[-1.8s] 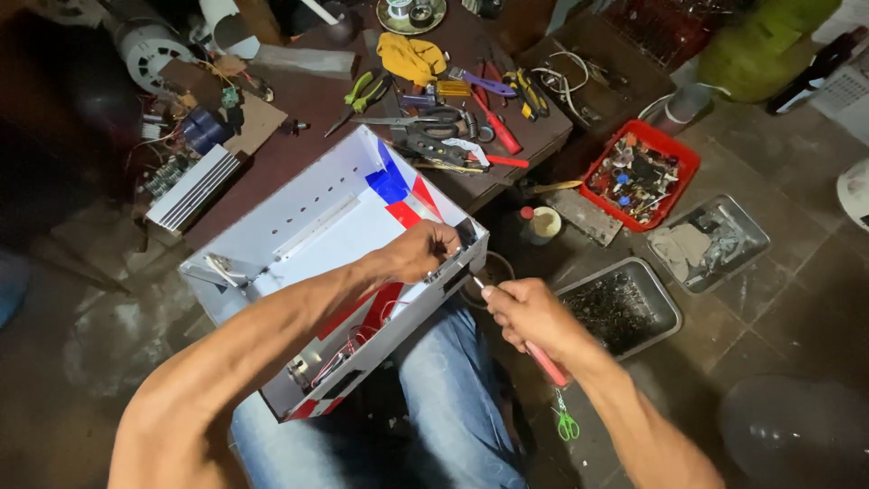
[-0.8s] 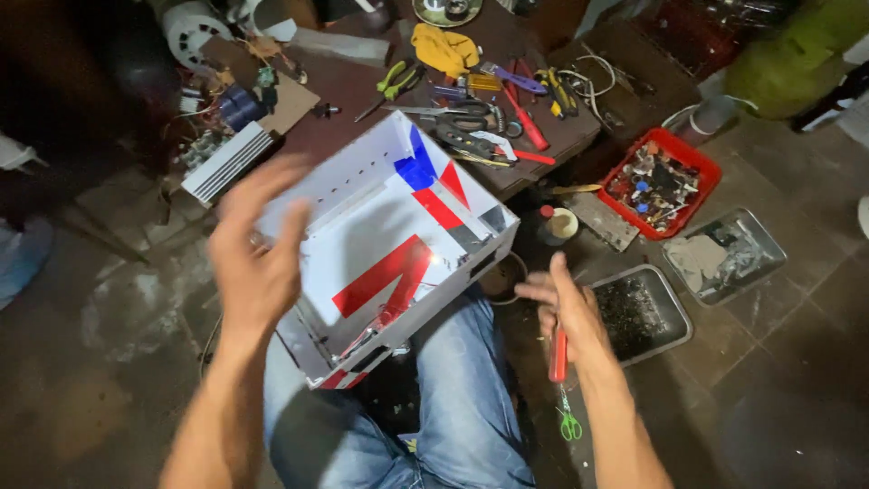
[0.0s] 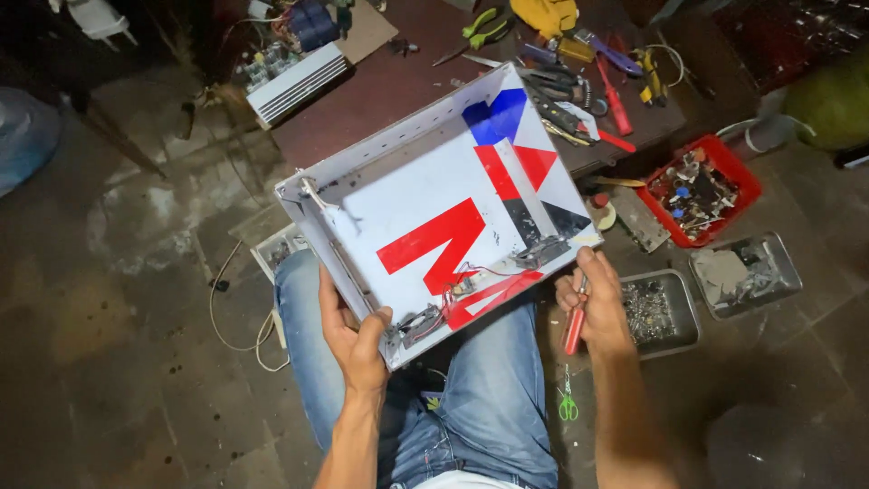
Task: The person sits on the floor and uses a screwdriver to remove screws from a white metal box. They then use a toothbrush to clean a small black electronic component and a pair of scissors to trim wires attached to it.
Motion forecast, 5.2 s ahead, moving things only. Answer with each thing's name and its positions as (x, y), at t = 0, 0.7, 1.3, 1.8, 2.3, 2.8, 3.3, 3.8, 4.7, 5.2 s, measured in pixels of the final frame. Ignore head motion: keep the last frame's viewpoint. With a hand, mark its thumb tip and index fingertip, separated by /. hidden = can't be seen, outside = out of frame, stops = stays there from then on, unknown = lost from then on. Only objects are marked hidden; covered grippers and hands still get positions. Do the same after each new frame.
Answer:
white metal box with red and blue markings: (434, 215) (418, 268) (409, 219) (411, 196) (400, 181) (414, 183) stops
red-handled screwdriver: (578, 312) (547, 221) (522, 148) stops
dark panel with three RCA sockets: (555, 115) (555, 115) (555, 115) (600, 50) (563, 210) (483, 345) (476, 334) (494, 319) (488, 294) (463, 286)
small green circuit board with wires: (459, 289) (459, 289) (459, 289) (459, 289) (459, 289) (455, 263) (449, 232) (442, 243) (445, 231) (436, 220)
left hand: (392, 314)/(328, 259) (347, 351)/(291, 299) (341, 286)/(293, 251) (342, 270)/(296, 231) (321, 249)/(256, 226) (433, 255)/(433, 239) (427, 238)/(441, 242) (422, 247)/(429, 249) (433, 222)/(441, 232) (421, 213)/(434, 213)
right hand: (582, 249)/(587, 275) (508, 162)/(517, 169) (531, 117)/(543, 82) (600, 56)/(592, 65) (578, 220)/(564, 220) (476, 349)/(472, 348) (486, 340)/(474, 347) (499, 329)/(498, 316) (480, 298)/(491, 275) (462, 280)/(461, 267)

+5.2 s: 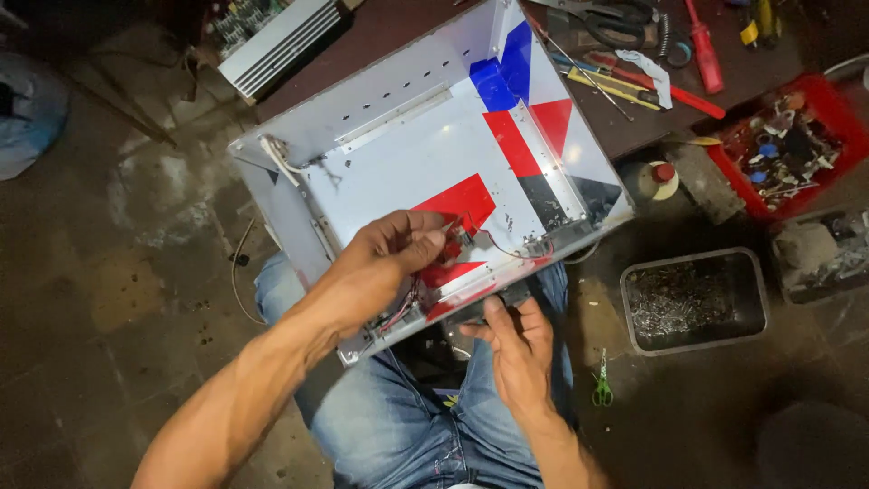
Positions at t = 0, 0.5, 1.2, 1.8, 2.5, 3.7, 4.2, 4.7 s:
dark panel with three RCA sockets: (492, 306) (486, 307) (501, 324) (564, 403) (583, 356) (615, 350) (660, 395) (669, 412)
red toothbrush: (679, 94) (679, 94) (679, 94) (679, 94) (679, 94) (657, 404) (662, 436) (681, 458)
left hand: (437, 236)/(455, 229) (458, 266)/(451, 245) (428, 373)/(432, 350) (560, 402)/(580, 386) (561, 338)/(588, 333) (597, 348)/(619, 315) (651, 403)/(667, 362) (664, 419)/(677, 372)
right hand: (490, 303)/(490, 284) (491, 302)/(492, 310) (513, 332)/(536, 322) (622, 440)/(602, 440) (728, 163)/(720, 139) (679, 453)/(695, 421) outside/(691, 479) outside

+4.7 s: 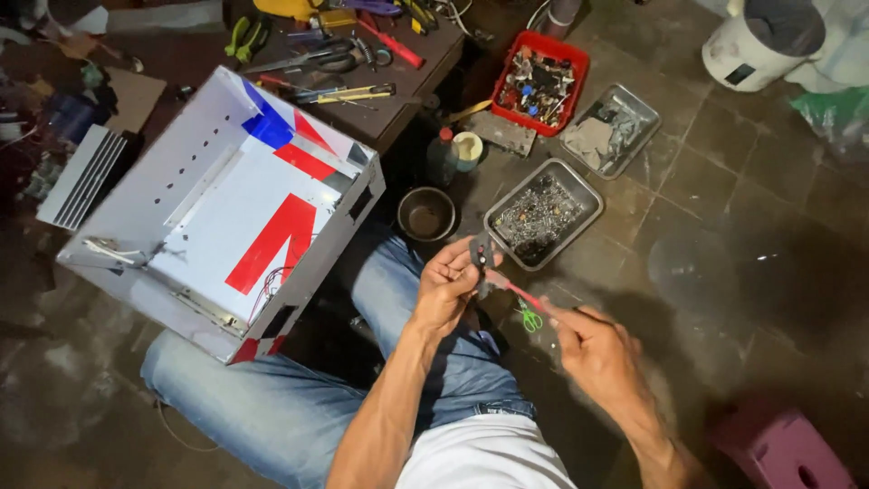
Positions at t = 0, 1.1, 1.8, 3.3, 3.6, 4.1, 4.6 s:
dark panel with three RCA sockets: (482, 264) (467, 250) (466, 252) (492, 257) (482, 246) (485, 244) (499, 250)
left hand: (480, 269)/(478, 238) (453, 259)/(456, 214) (460, 274)/(454, 223) (486, 269)/(489, 226) (480, 264)/(477, 222) (479, 259)/(478, 214) (496, 271)/(474, 207)
right hand: (567, 328)/(544, 301) (561, 326)/(561, 298) (565, 333)/(540, 308) (551, 329)/(543, 296) (553, 335)/(542, 306) (575, 322)/(549, 306) (534, 324)/(532, 298)

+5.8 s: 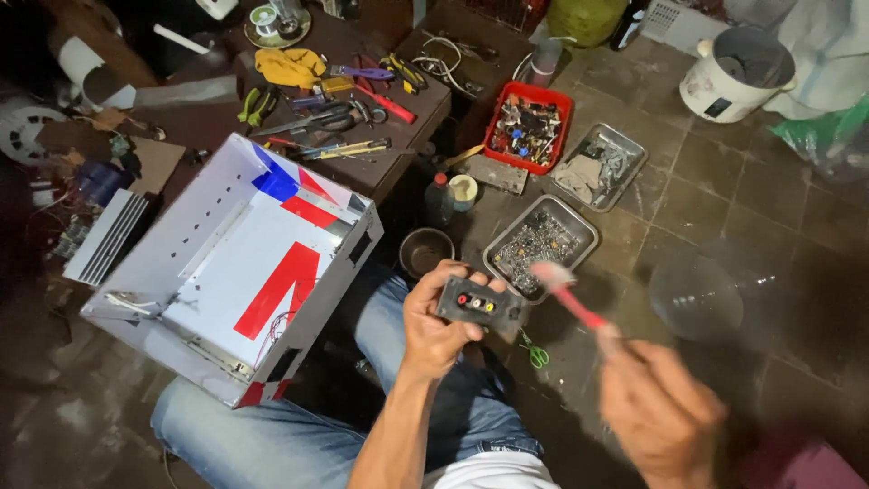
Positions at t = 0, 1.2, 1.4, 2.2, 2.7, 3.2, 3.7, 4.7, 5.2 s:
dark panel with three RCA sockets: (481, 306) (514, 312) (514, 316) (519, 313) (531, 314) (472, 292) (426, 288) (432, 287) (427, 298)
red toothbrush: (577, 307) (582, 296) (587, 305) (578, 301) (590, 272) (548, 297) (536, 313) (493, 370) (493, 370)
small green-handled scissors: (534, 350) (534, 350) (534, 350) (534, 350) (534, 350) (534, 350) (537, 329) (446, 304) (433, 324)
left hand: (479, 333)/(465, 274) (534, 341)/(473, 271) (526, 335)/(476, 280) (518, 329)/(491, 295) (521, 350)/(510, 311) (463, 307)/(471, 288) (425, 307)/(426, 282) (459, 302)/(439, 271) (456, 316)/(441, 289)
right hand: (612, 334)/(605, 336) (551, 322)/(558, 326) (554, 327)/(557, 324) (535, 333)/(550, 299) (546, 320)/(548, 296) (552, 312)/(545, 329) (525, 348)/(524, 351) (478, 311)/(471, 306) (484, 324)/(474, 307)

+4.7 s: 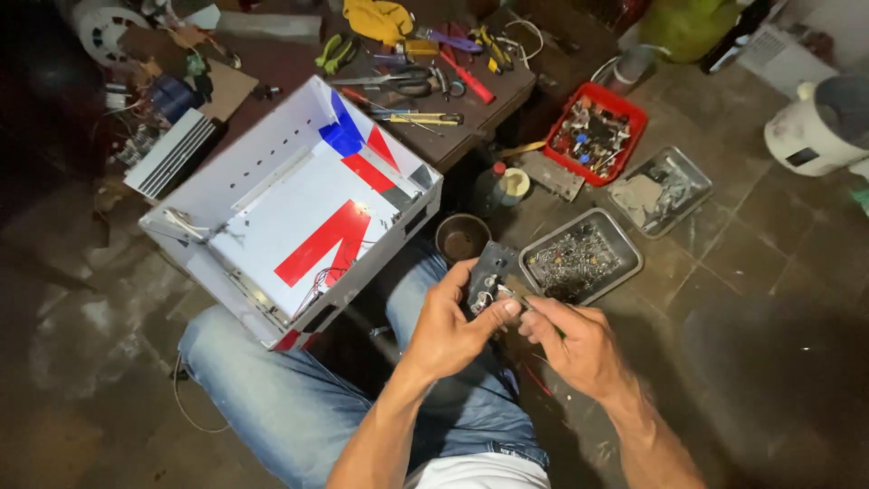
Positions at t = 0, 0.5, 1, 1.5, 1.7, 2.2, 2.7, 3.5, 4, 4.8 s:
dark panel with three RCA sockets: (489, 280) (487, 291) (507, 303) (509, 304) (508, 305) (506, 305) (502, 303) (508, 306) (505, 299) (504, 295)
small green-handled scissors: (527, 306) (489, 338) (516, 316) (525, 314) (525, 312) hidden hidden hidden hidden hidden
left hand: (516, 302)/(499, 266) (515, 316)/(503, 286) (529, 322)/(520, 295) (525, 322)/(518, 308) (521, 320)/(520, 304) (516, 318)/(511, 312) (511, 317)/(514, 290) (525, 328)/(522, 305) (525, 320)/(519, 303) (516, 311)/(515, 298)
right hand: (529, 315)/(521, 308) (534, 330)/(526, 310) (539, 322)/(522, 328) (542, 331)/(526, 339) (532, 333)/(527, 340) (528, 336)/(541, 349) (522, 334)/(536, 348) (531, 341)/(526, 346) (534, 335)/(536, 355) (525, 329)/(535, 354)

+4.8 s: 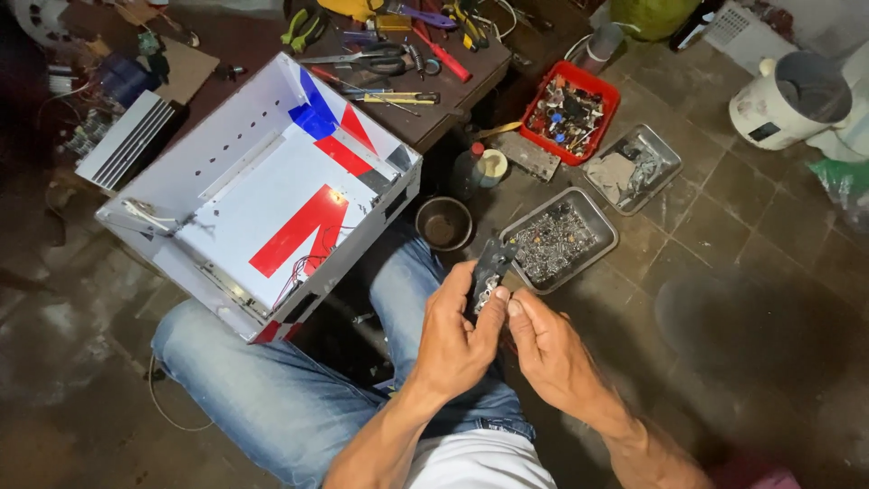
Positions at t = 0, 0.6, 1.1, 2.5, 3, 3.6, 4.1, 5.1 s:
dark panel with three RCA sockets: (489, 276) (484, 274) (491, 271) (508, 279) (505, 280) (542, 289) (545, 285) (501, 304)
small green-handled scissors: hidden hidden (564, 294) (568, 294) (558, 320) (597, 277) (599, 288) (602, 312)
left hand: (501, 290)/(499, 278) (496, 287)/(495, 273) (472, 284)/(497, 254) (501, 296)/(511, 255) (505, 296)/(507, 257) (547, 324)/(477, 238) (547, 316)/(474, 245) (469, 291)/(497, 276)
right hand: (510, 308)/(520, 333) (507, 308)/(510, 329) (519, 292)/(512, 277) (527, 288)/(523, 287) (529, 299)/(527, 300) (552, 301)/(542, 312) (552, 310)/(538, 290) (607, 307)/(606, 265)

